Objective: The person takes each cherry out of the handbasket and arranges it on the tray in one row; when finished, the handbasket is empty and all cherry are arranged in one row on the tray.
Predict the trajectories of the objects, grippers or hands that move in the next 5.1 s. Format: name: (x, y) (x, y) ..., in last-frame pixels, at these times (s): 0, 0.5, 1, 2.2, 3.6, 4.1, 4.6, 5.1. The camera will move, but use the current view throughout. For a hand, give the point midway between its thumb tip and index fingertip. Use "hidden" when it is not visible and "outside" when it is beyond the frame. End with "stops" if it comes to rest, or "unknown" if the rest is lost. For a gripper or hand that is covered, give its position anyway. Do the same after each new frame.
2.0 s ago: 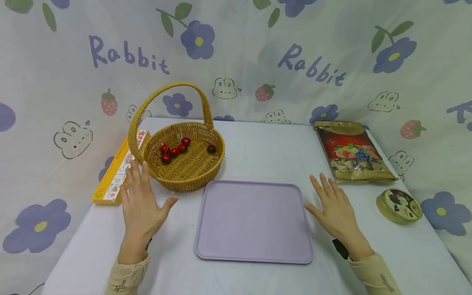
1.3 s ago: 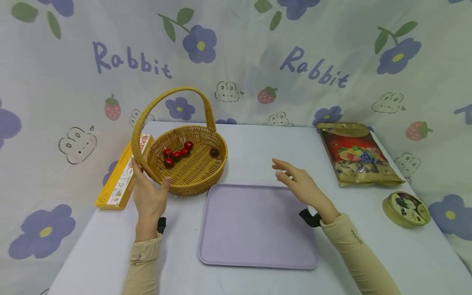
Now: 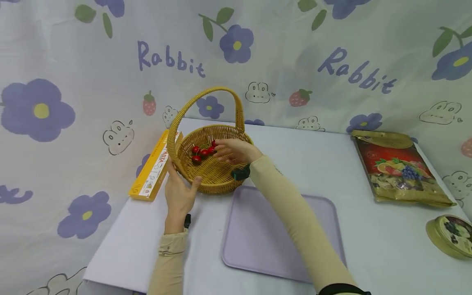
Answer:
red cherry: (196, 159) (196, 159) (196, 159) (197, 152) (264, 174) (254, 184) (248, 189) (244, 189)
right hand: (210, 145) (197, 152) (189, 153) (191, 153) (258, 172) (248, 184) stops

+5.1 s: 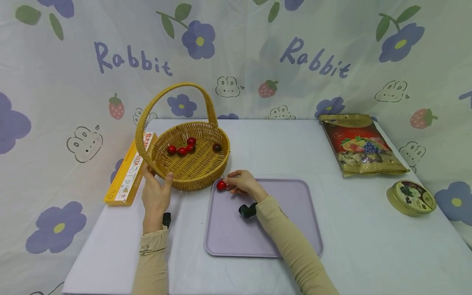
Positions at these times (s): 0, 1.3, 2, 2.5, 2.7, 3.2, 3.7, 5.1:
red cherry: (172, 150) (172, 150) (172, 150) (172, 150) (172, 150) (166, 166) (170, 170) (169, 139)
right hand: (221, 179) (227, 145) (185, 136) (168, 143) (164, 144) (155, 156) (169, 161) (163, 140)

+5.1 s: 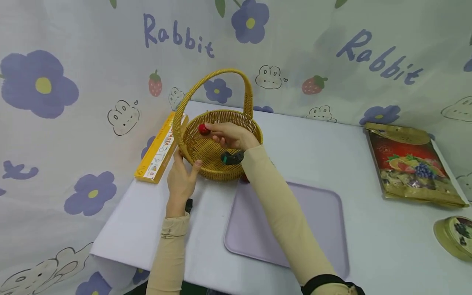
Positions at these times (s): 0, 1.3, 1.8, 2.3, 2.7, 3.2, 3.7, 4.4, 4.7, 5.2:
red cherry: (204, 129) (268, 163) (263, 171) (259, 178) stops
right hand: (198, 128) (265, 161) (261, 169) (255, 173) (253, 176) (260, 173) (266, 148) (242, 127) (228, 127) (214, 128)

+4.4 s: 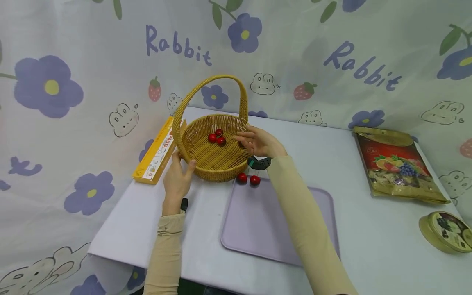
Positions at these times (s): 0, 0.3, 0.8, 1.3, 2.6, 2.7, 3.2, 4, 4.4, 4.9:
red cherry: (212, 138) (212, 138) (212, 138) (204, 134) (201, 128) (203, 125) (227, 117) (271, 133) (274, 163) (273, 178)
right hand: (237, 129) (223, 129) (210, 130) (203, 130) (195, 124) (197, 122) (223, 116) (266, 131) (270, 161) (266, 179)

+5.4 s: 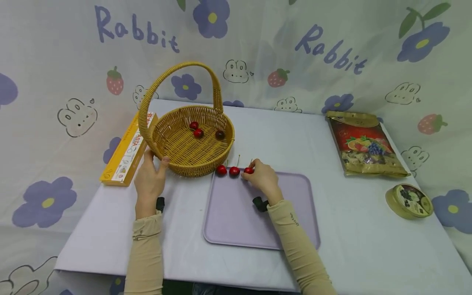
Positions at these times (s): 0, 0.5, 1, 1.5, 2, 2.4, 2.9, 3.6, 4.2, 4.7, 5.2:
red cherry: (198, 133) (198, 133) (198, 133) (198, 133) (198, 133) (198, 133) (198, 133) (197, 135) (195, 138) (190, 132) (186, 125)
right hand: (242, 173) (246, 167) (242, 138) (221, 130) (212, 124) (204, 123) (195, 130) (190, 133) (187, 139) (183, 134) (176, 126)

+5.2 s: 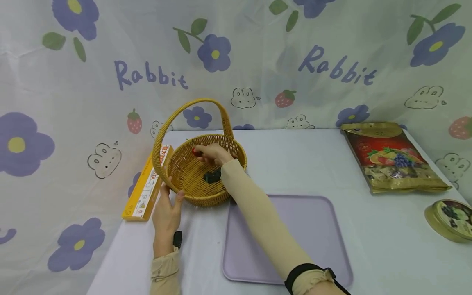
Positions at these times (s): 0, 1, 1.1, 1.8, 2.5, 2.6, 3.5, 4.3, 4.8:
red cherry: (198, 152) (239, 151) (245, 152) (271, 183) (276, 197) (276, 197) (274, 199) (277, 200) hidden
right hand: (189, 153) (234, 150) (239, 151) (264, 183) (266, 198) (267, 198) (267, 199) (253, 158) (210, 141)

